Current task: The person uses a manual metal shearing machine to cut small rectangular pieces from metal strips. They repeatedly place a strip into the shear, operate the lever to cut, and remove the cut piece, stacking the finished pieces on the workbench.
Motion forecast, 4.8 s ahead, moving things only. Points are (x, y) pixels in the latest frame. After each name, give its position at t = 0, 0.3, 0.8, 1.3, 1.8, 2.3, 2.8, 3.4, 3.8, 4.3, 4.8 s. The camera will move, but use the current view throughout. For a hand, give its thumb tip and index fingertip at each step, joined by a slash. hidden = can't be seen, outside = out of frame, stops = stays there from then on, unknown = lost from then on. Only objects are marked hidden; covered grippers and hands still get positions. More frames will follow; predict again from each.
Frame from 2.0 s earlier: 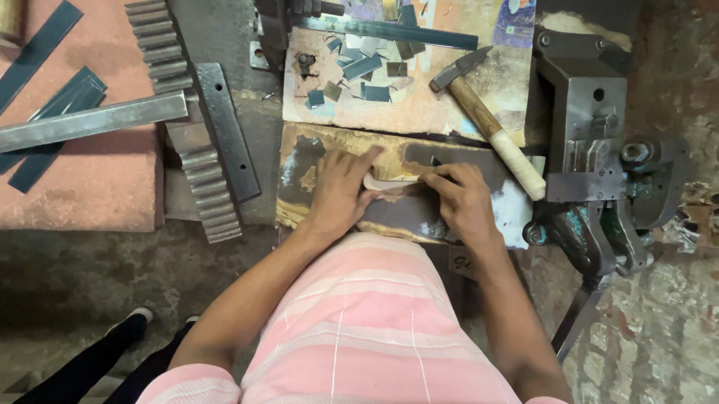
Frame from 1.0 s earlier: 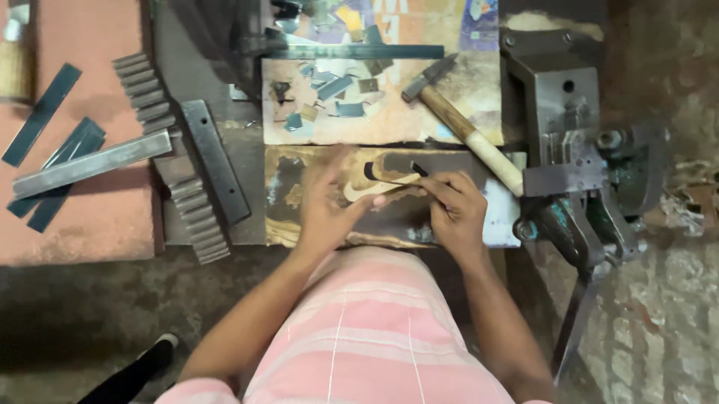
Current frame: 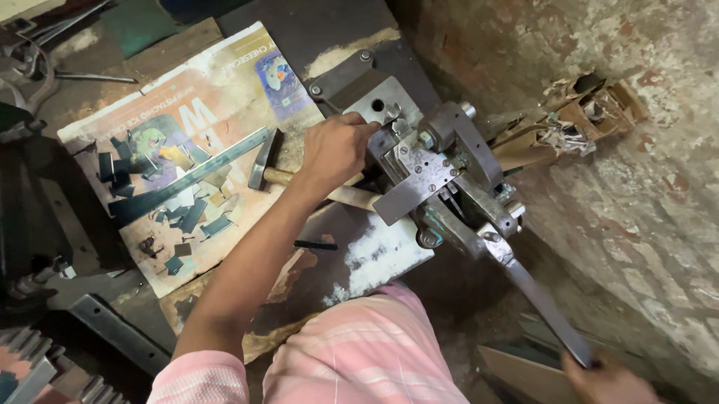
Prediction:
bent blue steel strip: (385, 125) (388, 119) (391, 116) (371, 103) (284, 217) (264, 261) (256, 276) (262, 273) (303, 176) (412, 101) (382, 136)
curved pale wooden template: hidden hidden hidden hidden (243, 302) (252, 291) (249, 288) (261, 284) (272, 282) (286, 280) (286, 280)
steel machine lever: (545, 306) (535, 298) (534, 300) (532, 285) (505, 297) (477, 319) (477, 319) (477, 319) (477, 319) (548, 317) (535, 317)
left hand: (364, 135)/(376, 128) (368, 134)/(379, 125) (375, 136)/(377, 133) (367, 125)/(360, 109) (297, 235)/(291, 228) (264, 292)/(216, 270) (249, 294)/(237, 291) (253, 292)/(254, 279) (292, 228)/(295, 228) (375, 137)/(375, 125) (372, 142)/(372, 133)
right hand: (579, 377)/(556, 352) (557, 336)/(578, 347) (546, 336)/(569, 344) (541, 323)/(560, 328) (492, 295)/(516, 283) (299, 251)/(277, 253) (277, 274)/(261, 267) (267, 282)/(258, 268) (473, 265)/(505, 255) (578, 374)/(595, 369) (549, 354)/(572, 358)

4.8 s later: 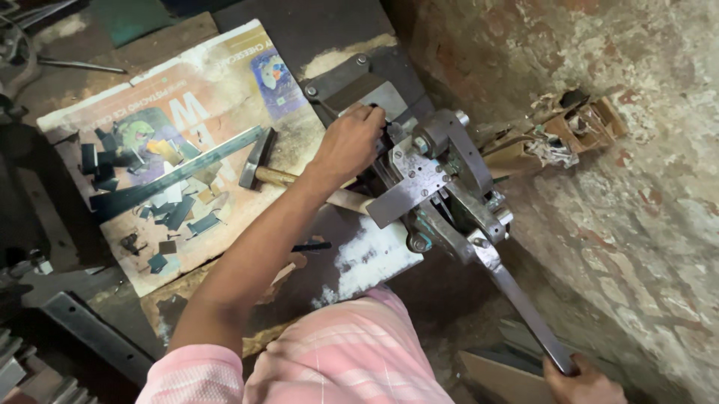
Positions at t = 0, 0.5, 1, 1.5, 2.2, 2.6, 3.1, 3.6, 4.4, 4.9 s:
bent blue steel strip: (385, 129) (386, 125) (392, 119) (286, 230) (248, 282) (248, 282) (259, 277) (252, 279) (265, 268) (366, 159)
curved pale wooden template: (282, 273) (282, 273) (282, 273) (282, 273) (241, 294) (242, 294) (251, 289) (245, 293) (245, 301) (281, 297)
steel machine lever: (528, 314) (532, 309) (537, 289) (487, 297) (487, 297) (487, 297) (487, 297) (487, 297) (487, 297) (500, 288)
left hand: (376, 134)/(376, 125) (383, 134)/(377, 123) (382, 131)/(380, 117) (264, 267)/(262, 250) (249, 298)/(242, 290) (249, 298)/(237, 280) (246, 301)/(213, 265) (235, 299)/(172, 263) (245, 295)/(189, 263) (343, 185)/(356, 170)
right hand: (541, 351)/(562, 356) (541, 340)/(561, 345) (543, 330)/(562, 334) (373, 260)/(371, 246) (261, 292)/(249, 277) (262, 287)/(250, 277) (287, 254)/(266, 251) (292, 253)/(265, 255) (311, 265)/(286, 265) (489, 282)/(519, 273)

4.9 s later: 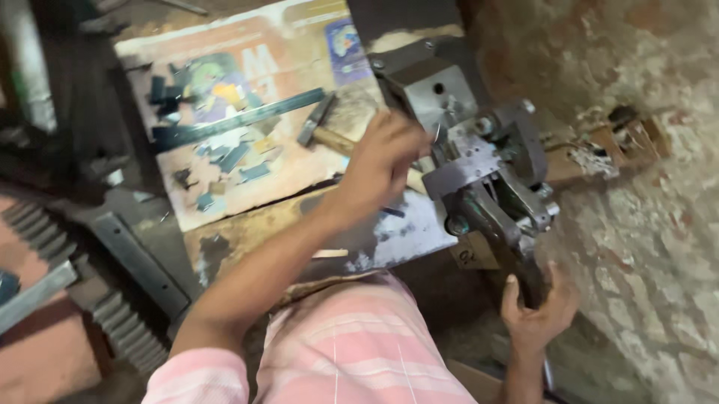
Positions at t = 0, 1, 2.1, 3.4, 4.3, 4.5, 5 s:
bent blue steel strip: (435, 135) (446, 113) (445, 106) (298, 235) (291, 248) (299, 242) (303, 239)
curved pale wooden template: (325, 255) (325, 255) (325, 255) (283, 264) (287, 261) (284, 256) (289, 258)
steel machine lever: (530, 286) (537, 325) (547, 289) (522, 295) stops
left hand: (406, 157)/(424, 143) (420, 114)/(441, 109) (416, 112)/(430, 104) (263, 260)/(259, 242) (280, 258)/(279, 242) (246, 260)/(243, 245) (259, 271)/(241, 241)
right hand: (517, 281)/(548, 276) (553, 365)/(574, 373) (552, 335)/(575, 338) (315, 254)/(311, 244) (309, 264)/(303, 255) (314, 256)/(310, 246) (337, 232)/(323, 228)

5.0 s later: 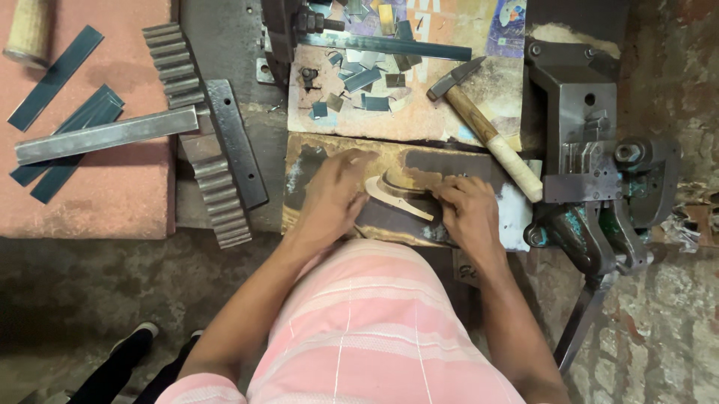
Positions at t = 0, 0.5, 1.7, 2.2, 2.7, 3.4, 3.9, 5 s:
bent blue steel strip: (407, 190) (404, 194) (402, 190) (467, 182) (603, 134) (579, 142) (583, 142) (397, 147)
curved pale wooden template: (391, 200) (393, 198) (393, 196) (413, 209) stops
steel machine lever: (577, 328) (577, 328) (577, 328) (577, 328) (517, 346) (516, 354) (519, 359) (572, 330)
thin dark pen: (481, 198) (481, 198) (481, 198) (481, 198) (481, 198) (481, 198) (481, 198) (456, 192)
left hand: (365, 198)/(370, 161) (379, 202)/(379, 188) (376, 196)/(383, 182) (443, 187)/(450, 178) (565, 145)/(570, 135) (565, 144)/(577, 139) (562, 137)/(580, 139) (402, 202)/(392, 184)
right hand: (443, 199)/(434, 188) (437, 205)/(423, 190) (403, 213)/(412, 192) (490, 199)/(496, 188) (514, 381)/(526, 393) outside/(546, 401) (523, 396)/outside (462, 197)/(468, 191)

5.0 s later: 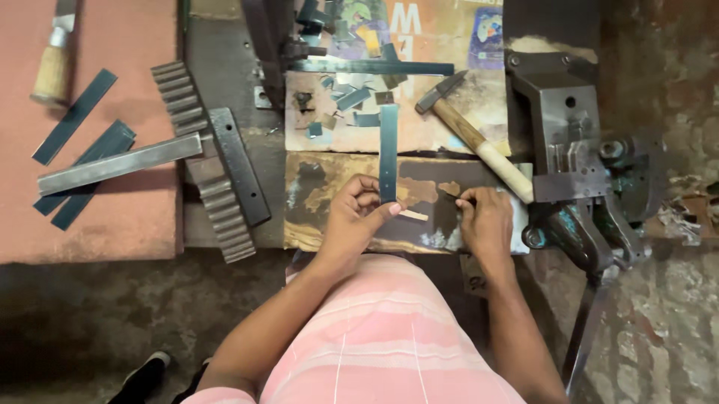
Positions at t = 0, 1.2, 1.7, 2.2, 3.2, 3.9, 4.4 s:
bent blue steel strip: (389, 155) (408, 163) (409, 197) (393, 201) (412, 195) (583, 134) (582, 133)
curved pale wooden template: (407, 213) (407, 213) (398, 205) (389, 205) (406, 203) (411, 214) (411, 214)
steel machine lever: (583, 331) (583, 331) (583, 331) (583, 331) (583, 331) (538, 347) (554, 392)
thin dark pen: (453, 196) (442, 194) (456, 203) (468, 211) stops
left hand: (397, 207)/(387, 191) (387, 199)/(389, 186) (378, 212)/(390, 195) (380, 209)/(384, 200) (392, 205)/(393, 196) (540, 147)/(544, 136) (548, 135)/(570, 131)
right hand: (459, 201)/(464, 195) (443, 200)/(438, 187) (427, 209)/(434, 188) (395, 212)/(396, 194) (435, 199)/(426, 187) (527, 374)/(543, 385) outside

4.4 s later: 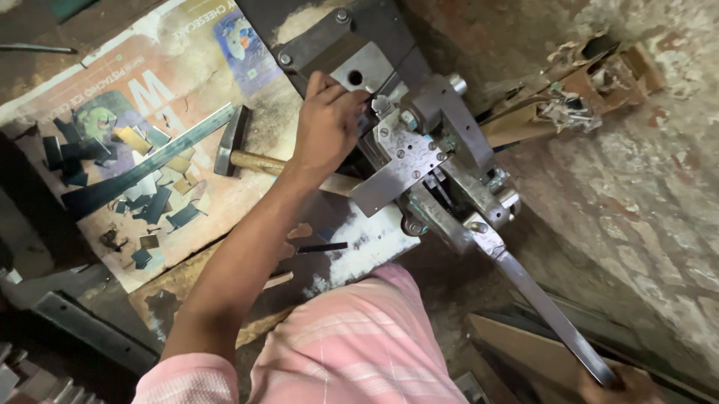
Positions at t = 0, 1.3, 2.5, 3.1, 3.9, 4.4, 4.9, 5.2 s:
bent blue steel strip: (382, 88) (255, 266) (256, 270) (253, 277) (239, 285) (233, 283) (248, 276) (221, 295)
curved pale wooden template: (276, 281) (261, 277) (252, 284) (260, 283) (234, 293) (232, 291) (240, 291) (233, 306)
steel machine lever: (547, 309) (453, 308) stops
thin dark pen: (322, 247) (304, 237) (250, 293) (268, 229) (278, 221) (278, 221) (278, 221) hidden
left hand: (351, 112)/(365, 97) (243, 295)/(242, 278) (240, 296)/(240, 288) (236, 302)/(240, 284) (225, 305)/(178, 285) (215, 306)/(197, 290) (211, 307)/(207, 296) (223, 320)/(193, 300)
right hand: (573, 349)/(598, 351) (315, 242)/(315, 237) (246, 305)/(241, 306) (262, 250)/(262, 252) (280, 259)/(252, 266) (279, 259)/(248, 265) (269, 260)/(249, 260) (240, 283)/(218, 290)

